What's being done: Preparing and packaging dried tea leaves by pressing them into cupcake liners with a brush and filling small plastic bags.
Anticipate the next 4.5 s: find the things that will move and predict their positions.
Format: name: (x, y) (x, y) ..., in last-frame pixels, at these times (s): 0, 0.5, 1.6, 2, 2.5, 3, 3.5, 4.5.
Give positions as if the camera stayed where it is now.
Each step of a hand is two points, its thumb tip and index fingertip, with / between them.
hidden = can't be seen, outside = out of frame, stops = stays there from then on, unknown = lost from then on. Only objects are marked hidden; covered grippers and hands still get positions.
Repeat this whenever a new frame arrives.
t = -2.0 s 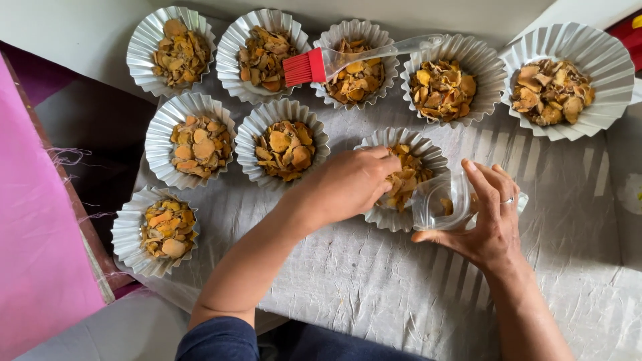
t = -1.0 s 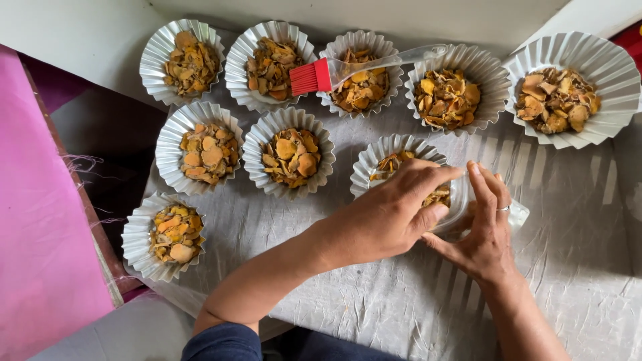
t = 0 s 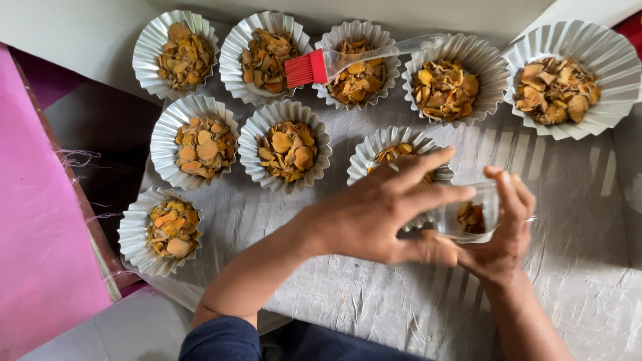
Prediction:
small clear plastic bag: (468, 212) (484, 208) (463, 204) (458, 203) (456, 196) (440, 190) (469, 209) (481, 213)
bunch of dried yellow slices: (469, 217) (489, 213) (465, 208) (460, 206) (400, 183) (407, 177) (466, 209) (481, 214)
left hand: (444, 256)/(467, 196) (391, 194)/(416, 173) (385, 187)/(401, 176) (378, 179)/(406, 175) (398, 201)/(400, 180) (418, 205)/(419, 172) (435, 241)/(445, 204) (364, 185)/(390, 175)
right hand: (437, 227)/(503, 181) (442, 225)/(528, 174) (425, 227)/(492, 172) (424, 226)/(486, 171) (419, 217)/(484, 168) (405, 218)/(457, 159) (429, 239)/(502, 171) (444, 238)/(517, 178)

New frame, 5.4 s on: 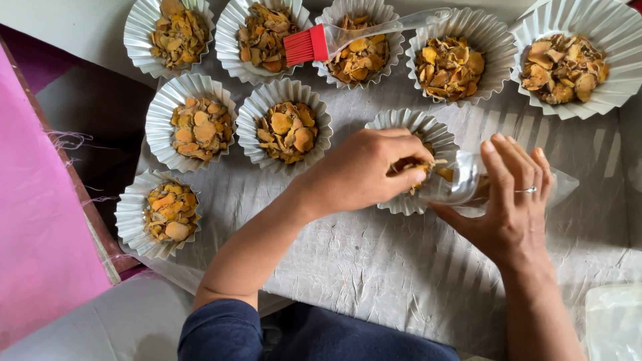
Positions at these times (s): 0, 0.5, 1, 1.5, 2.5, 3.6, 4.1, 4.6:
small clear plastic bag: (467, 180) (467, 182) (511, 208) (505, 198) (477, 190) (474, 190) (489, 191) (485, 190)
bunch of dried yellow slices: (426, 170) (454, 180) (503, 205) (503, 200) (472, 192) (469, 194) (491, 192) (489, 192)
left hand: (419, 176)/(429, 166) (440, 181)/(465, 159) (438, 165)/(460, 157) (395, 169)/(413, 167) (381, 169)/(411, 168) (463, 240)/(468, 183) (373, 178)/(401, 169) (394, 180)/(413, 174)
right hand: (427, 202)/(487, 149) (431, 208)/(490, 147) (456, 233)/(548, 167) (455, 227)/(546, 161) (441, 216)/(510, 154) (434, 222)/(502, 158) (444, 205)/(526, 154) (442, 206)/(520, 155)

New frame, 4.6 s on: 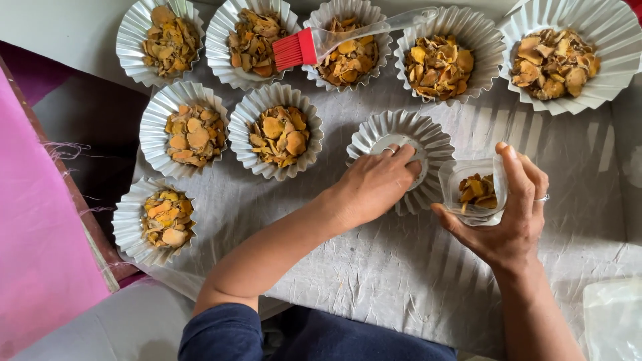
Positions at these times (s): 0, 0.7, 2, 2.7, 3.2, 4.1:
small clear plastic bag: (475, 190) (471, 187) (487, 190) (491, 189) stops
fluted metal cup: (402, 160) (402, 160) (402, 160) (415, 161) (425, 158) (425, 158)
bunch of dried yellow slices: (478, 191) (465, 182) (487, 188) (492, 188) stops
left hand: (388, 181)/(406, 174) (459, 197)/(469, 161) (394, 176)/(404, 174) (357, 160)/(375, 136) (379, 163)/(376, 170) (401, 154)/(421, 150)
right hand: (433, 206)/(507, 154) (431, 203)/(495, 151) (444, 205)/(528, 152) (444, 205)/(530, 153) stops

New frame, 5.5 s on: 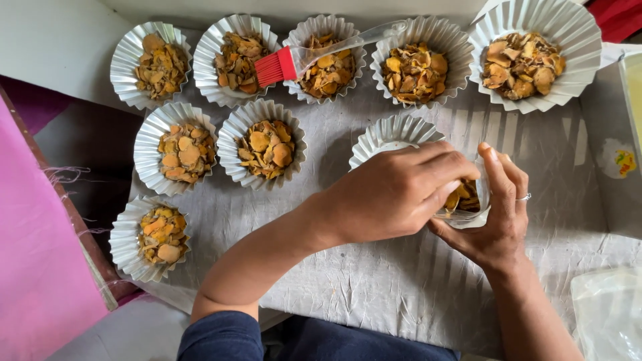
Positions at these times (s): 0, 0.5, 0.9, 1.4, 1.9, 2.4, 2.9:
small clear plastic bag: (467, 199) (469, 187) (467, 187) (467, 192) (472, 201) (482, 218) (479, 210)
bunch of dried yellow slices: (462, 197) (469, 185) (467, 184) (467, 190) (465, 191) (480, 232) (461, 226)
left hand: (450, 185)/(473, 177) (382, 179)/(401, 162) (395, 172)/(417, 162) (465, 232)/(460, 173) (444, 222)/(459, 189) (458, 236)/(472, 212) (456, 217)/(480, 157)
right hand: (427, 207)/(488, 157) (429, 203)/(503, 149) (429, 204)/(501, 149) (430, 207)/(502, 155) (468, 230)/(531, 152) (522, 203)/(496, 185) (491, 216)/(483, 197)

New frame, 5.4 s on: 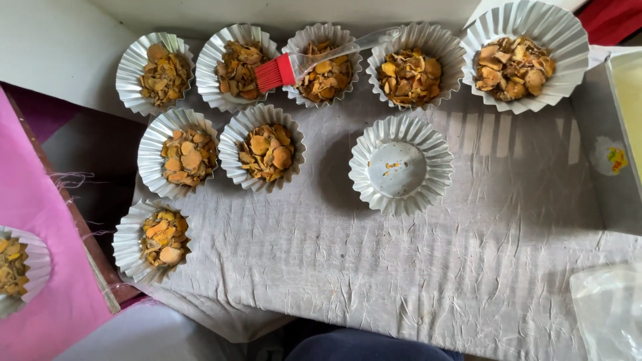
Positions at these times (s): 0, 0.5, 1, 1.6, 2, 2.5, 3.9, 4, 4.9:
fluted metal cup: (401, 165) (401, 165) (401, 165) (436, 176) (481, 179) (476, 180) stops
fluted metal cup: (262, 147) (262, 147) (262, 147) (279, 160) (376, 166) stops
red silicone brush with clear handle: (313, 60) (313, 60) (313, 60) (313, 60) (313, 60) (320, 62) (311, 173) (303, 166) (318, 185)
dried yellow slice: hidden hidden hidden hidden hidden hidden (464, 168) (481, 175) hidden

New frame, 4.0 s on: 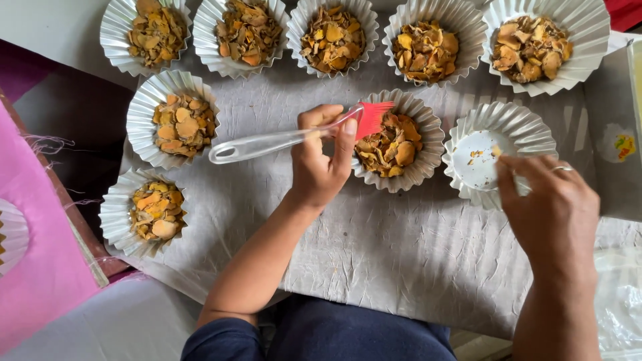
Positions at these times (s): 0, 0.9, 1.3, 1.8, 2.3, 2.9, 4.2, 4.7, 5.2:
red silicone brush with clear handle: (317, 132) (337, 151) (309, 140) (311, 142) (323, 153) (309, 143) (304, 140) (305, 140) (315, 142)
dried yellow slice: hidden (413, 141) (478, 167) (478, 167) (478, 167) (478, 167) hidden hidden hidden
dried yellow slice: hidden hidden hidden hidden (414, 139) (497, 187) (497, 187) (497, 187) hidden
dried yellow slice: hidden hidden hidden hidden hidden hidden hidden (390, 123) (408, 123)
left hand: (354, 127)/(343, 110) (368, 152)/(362, 136) (344, 134)/(331, 115) (344, 133)/(334, 115) (359, 147)/(350, 131) (342, 138)/(330, 121) (338, 132)/(329, 118) (341, 132)/(330, 119) (354, 137)/(344, 126)
right hand: (501, 159)/(499, 155) (417, 149)/(409, 136) (448, 163)/(450, 141) (395, 151)/(394, 140) (422, 149)/(420, 124) (392, 162)/(379, 131) (392, 153)/(389, 132) (389, 139)/(388, 130) (412, 128)/(415, 119)

